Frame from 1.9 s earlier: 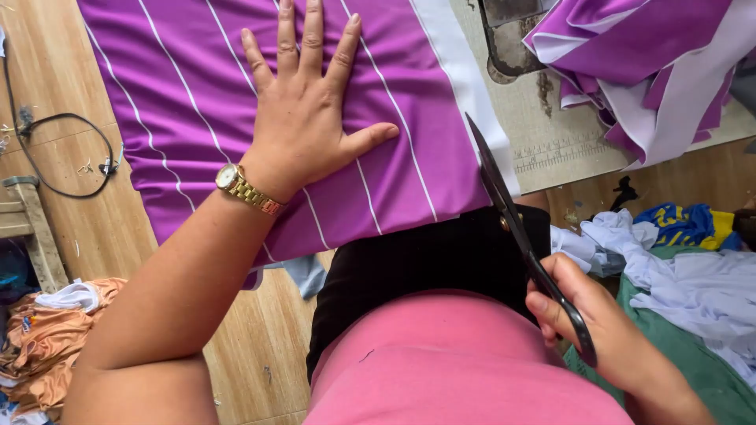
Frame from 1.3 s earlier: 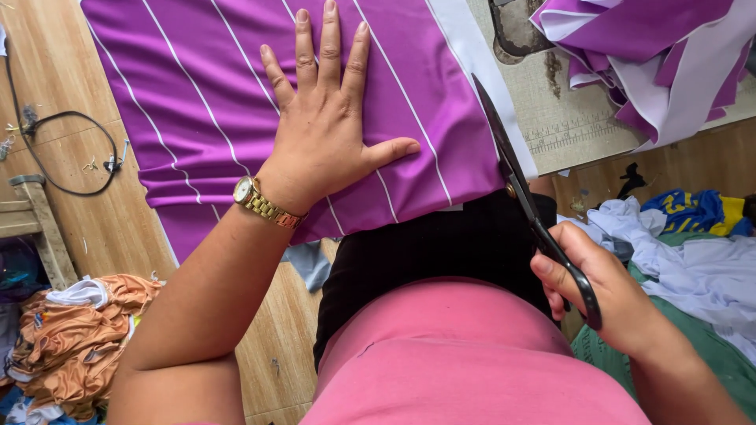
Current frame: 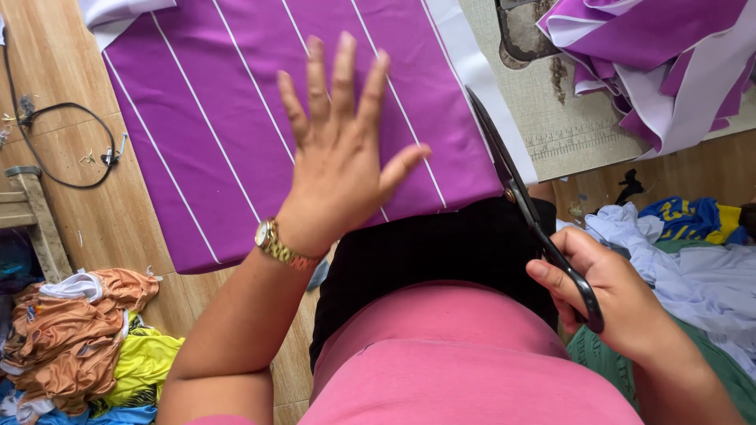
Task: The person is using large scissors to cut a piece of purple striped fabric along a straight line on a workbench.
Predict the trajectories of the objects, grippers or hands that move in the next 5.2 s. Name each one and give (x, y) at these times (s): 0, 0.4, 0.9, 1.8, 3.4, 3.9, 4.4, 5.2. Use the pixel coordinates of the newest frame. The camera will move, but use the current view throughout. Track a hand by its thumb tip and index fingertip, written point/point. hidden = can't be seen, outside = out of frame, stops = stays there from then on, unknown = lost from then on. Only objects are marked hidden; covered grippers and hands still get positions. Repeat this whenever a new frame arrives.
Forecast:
large black scissors: (520, 195) (523, 202) (520, 200) (516, 201) (514, 200) (502, 193) (507, 194) (509, 190)
purple fabric with white stripes: (313, 118) (312, 120) (311, 121) (310, 121) (328, 102) (314, 107) (318, 120) (320, 126)
left hand: (432, 150)/(378, 50) (443, 175)/(382, 76) (455, 203)/(395, 106) (428, 191)/(371, 100) outside (415, 140)/(371, 17) (431, 174)/(386, 50) (442, 204)/(397, 80)
right hand: (533, 267)/(547, 276) (541, 272)/(552, 283) (534, 272)/(541, 281) (526, 273)/(542, 285) (522, 276)/(542, 284) (516, 266)/(529, 280) stops

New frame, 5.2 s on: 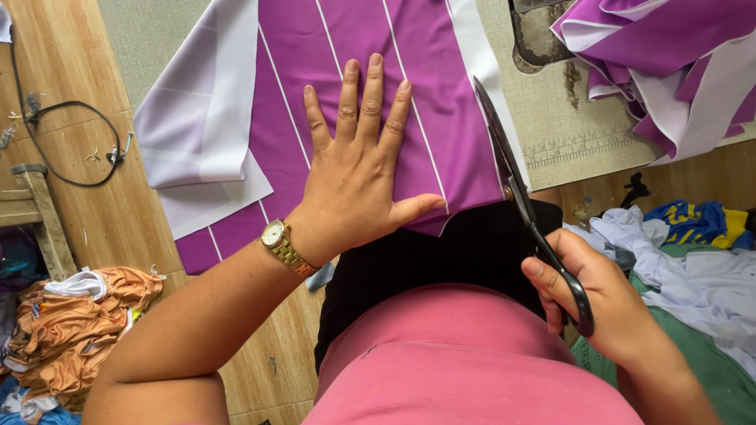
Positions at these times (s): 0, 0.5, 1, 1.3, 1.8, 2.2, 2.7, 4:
large black scissors: (519, 192) (518, 187) (519, 170) (518, 166) (510, 135) (514, 137) (513, 106) (572, 144)
purple fabric with white stripes: (331, 128) (340, 127) (348, 128) (348, 128) (349, 128) (350, 126) (352, 127) (364, 141)
left hand: (452, 206)/(409, 81) (462, 219)/(422, 104) (459, 171)/(451, 106) (461, 170)/(461, 109) (462, 175)/(484, 114) (462, 181)/(484, 113) (463, 187)/(500, 119) (467, 206)/(490, 170)
right hand: (528, 264)/(543, 279) (528, 257)/(546, 275) (526, 235)/(540, 254) (525, 229)/(545, 253) (514, 195)/(538, 223) (517, 199)/(547, 229) (512, 159)/(541, 192) (570, 217)/(588, 221)

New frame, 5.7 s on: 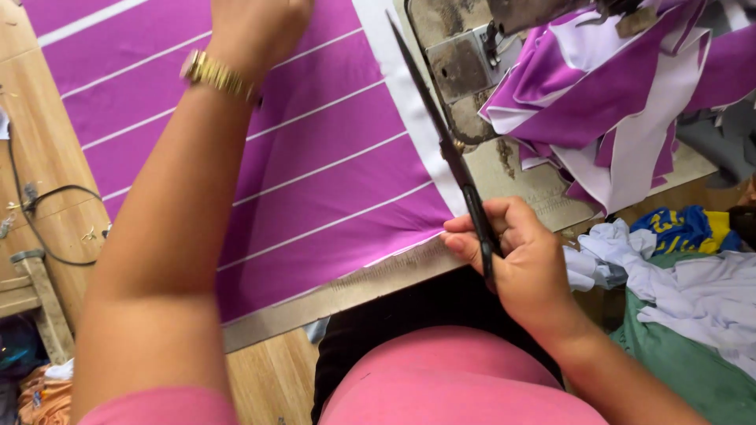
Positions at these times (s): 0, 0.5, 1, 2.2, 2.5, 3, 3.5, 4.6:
large black scissors: (454, 156) (531, 291) (526, 309) (513, 297) (505, 287) (502, 282) (487, 261) (494, 272)
purple fabric with white stripes: (272, 142) (275, 174) (277, 203) (280, 210) (281, 217) (281, 221) (282, 213) (277, 206)
right hand: (450, 242)/(464, 219) (571, 388)/(552, 368) (557, 392)/(553, 386) (545, 372)/(549, 382) (536, 363)/(551, 375) (531, 358)/(550, 370) (508, 329)/(530, 348) (513, 342)/(536, 356)

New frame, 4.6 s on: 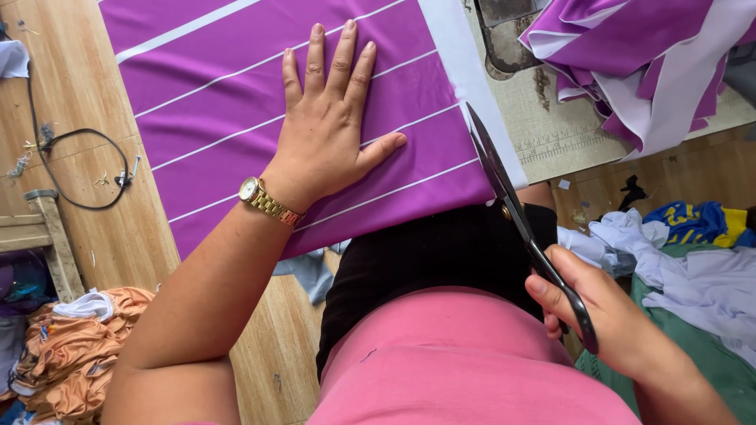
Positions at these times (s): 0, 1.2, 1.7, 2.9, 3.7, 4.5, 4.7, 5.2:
large black scissors: (515, 211) (513, 190) (498, 161) (508, 177) (507, 203) (501, 194) (503, 201) (496, 191)
purple fabric with white stripes: (307, 118) (304, 125) (299, 118) (305, 122) (300, 118) (290, 121) stops
left hand: (409, 138)/(372, 41) (396, 114)/(371, 37) (399, 112)/(374, 31) (418, 142)/(390, 57) (438, 124)/(426, 46) (435, 122)/(432, 34) stops
right hand: (528, 279)/(549, 295) (524, 252)/(545, 275) (510, 221)/(536, 246) (519, 239)/(534, 260) (521, 275)/(540, 287) (506, 266)/(531, 283) (505, 281)/(541, 292) (490, 265)/(535, 276)

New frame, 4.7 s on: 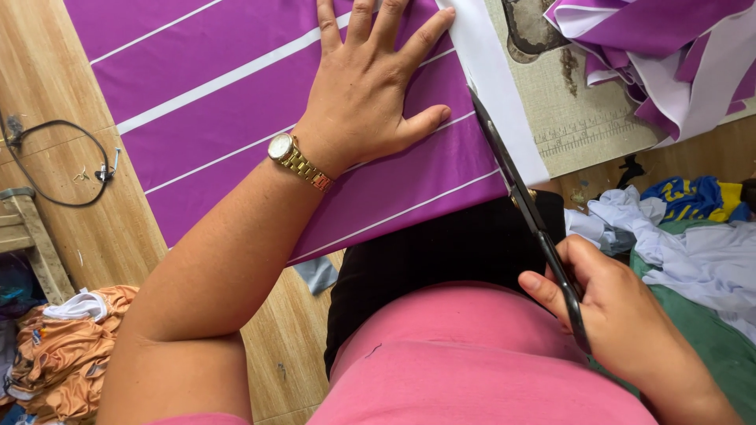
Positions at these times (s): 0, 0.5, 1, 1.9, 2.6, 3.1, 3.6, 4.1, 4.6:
large black scissors: (522, 195) (515, 185) (511, 168) (506, 155) (503, 143) (499, 127) (496, 124) (494, 109) (487, 89)
left hand: (452, 113)/(450, 11) (451, 113)/(449, 10) (450, 113)/(447, 9) (462, 127)/(415, 0) (475, 153)/(432, 21) (475, 155)/(434, 21) (475, 155)/(435, 22) (477, 159)/(437, 28) (477, 161)/(438, 30)
right hand: (526, 279)/(564, 289) (511, 263)/(559, 274) (502, 247)/(559, 253) (513, 227)/(538, 249) (509, 208)/(532, 238) (505, 195)/(528, 221) (501, 182)/(519, 216) (506, 159)/(518, 201) (491, 139)/(511, 177)

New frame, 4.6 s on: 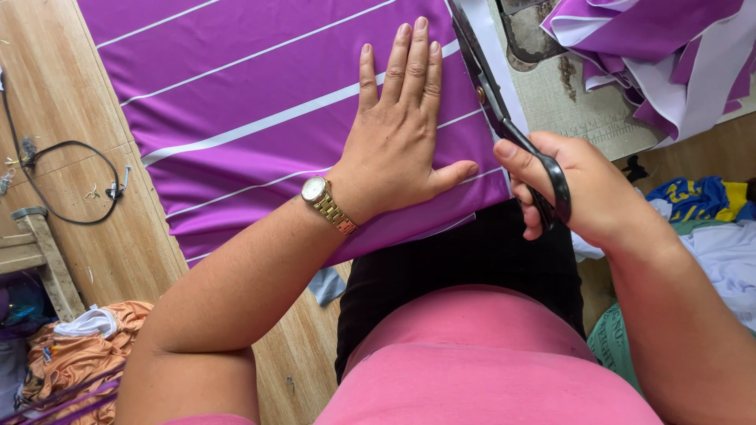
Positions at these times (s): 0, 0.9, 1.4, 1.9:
large black scissors: (490, 96) (471, 45) (459, 6) outside
right hand: (496, 144)/(517, 179) (471, 91)/(496, 127) (454, 43)/(482, 89) outside/(458, 51)

